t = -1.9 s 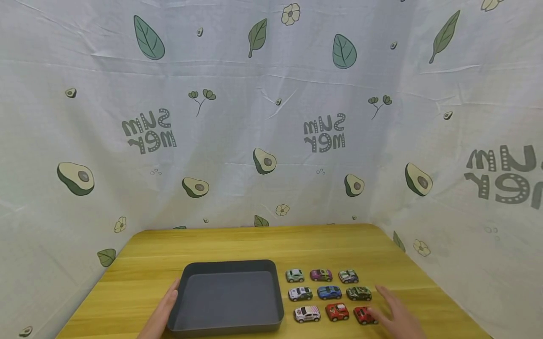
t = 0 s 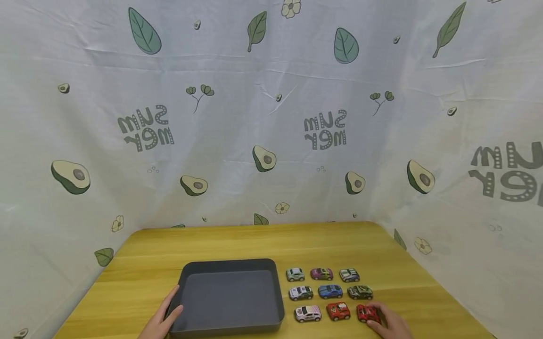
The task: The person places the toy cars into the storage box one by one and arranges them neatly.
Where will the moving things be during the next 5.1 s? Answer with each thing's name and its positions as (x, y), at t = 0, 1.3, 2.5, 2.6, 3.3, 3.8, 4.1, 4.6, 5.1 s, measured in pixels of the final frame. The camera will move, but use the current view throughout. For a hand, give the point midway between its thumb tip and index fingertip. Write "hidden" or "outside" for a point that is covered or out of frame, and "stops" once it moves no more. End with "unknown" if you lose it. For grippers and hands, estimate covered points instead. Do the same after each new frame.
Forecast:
red toy sports car: (367, 314) hidden (330, 294) (328, 294) (300, 292) (283, 291) (267, 292) (244, 298) (226, 306)

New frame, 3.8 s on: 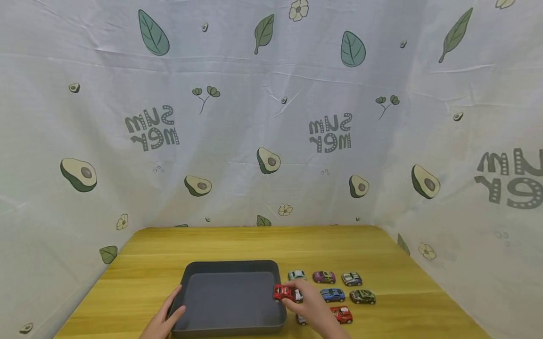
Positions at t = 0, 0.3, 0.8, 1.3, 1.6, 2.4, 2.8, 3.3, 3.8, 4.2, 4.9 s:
red toy sports car: (285, 293) (269, 294) (246, 299) (228, 307) (224, 311) (216, 322) stops
right hand: (289, 297) (276, 299) (252, 304) (234, 313) (229, 318) (224, 327) (227, 325) (239, 315) (258, 304) (277, 294) (318, 291)

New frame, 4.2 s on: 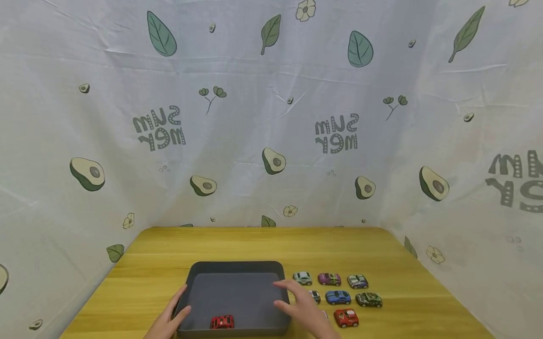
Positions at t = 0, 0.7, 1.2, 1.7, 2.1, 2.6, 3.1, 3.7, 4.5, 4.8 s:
green camouflage toy car: (368, 299) (368, 299) (368, 299) (368, 299) (368, 300) (368, 300) (368, 302) (362, 294) (334, 284) (316, 284)
right hand: (282, 296) (323, 293) (355, 294) (373, 297) (376, 301) (376, 303) (376, 305) (369, 295) (340, 289) (323, 288)

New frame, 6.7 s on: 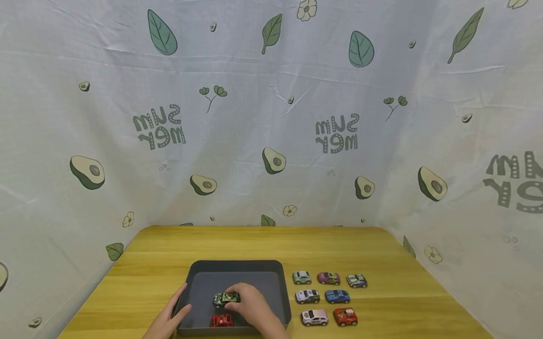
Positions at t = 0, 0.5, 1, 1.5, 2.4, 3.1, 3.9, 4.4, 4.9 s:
right hand: (233, 306) (231, 309) (233, 307) (246, 301) (276, 295) (314, 289) (351, 287) (366, 285) (370, 284)

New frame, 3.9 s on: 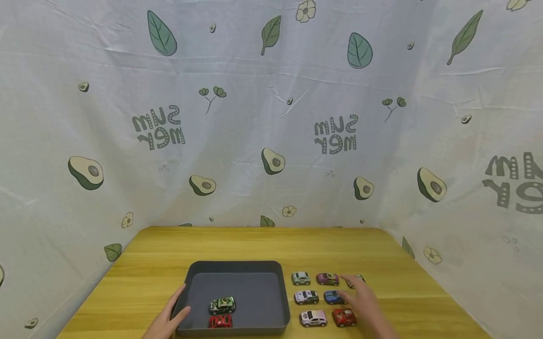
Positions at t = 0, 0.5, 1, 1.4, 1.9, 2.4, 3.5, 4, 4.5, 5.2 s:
white, green and blue toy car: (356, 281) (356, 281) (355, 281) (354, 280) (354, 282) (356, 283) (312, 276) (280, 284) (251, 289) (228, 288)
right hand: (350, 288) (365, 286) (369, 284) (365, 282) (364, 286) (363, 284) (320, 280) (287, 288) (257, 295) (234, 292)

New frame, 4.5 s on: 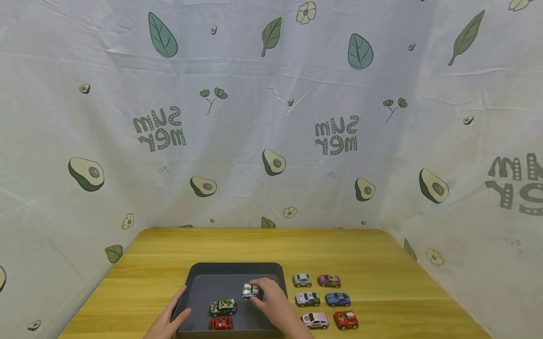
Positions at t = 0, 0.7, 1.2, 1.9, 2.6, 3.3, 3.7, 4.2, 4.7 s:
white, green and blue toy car: (252, 291) (228, 290) stops
right hand: (258, 296) (235, 294) (231, 294) (234, 289) (255, 287) (295, 289) (323, 295) (346, 312) (349, 323)

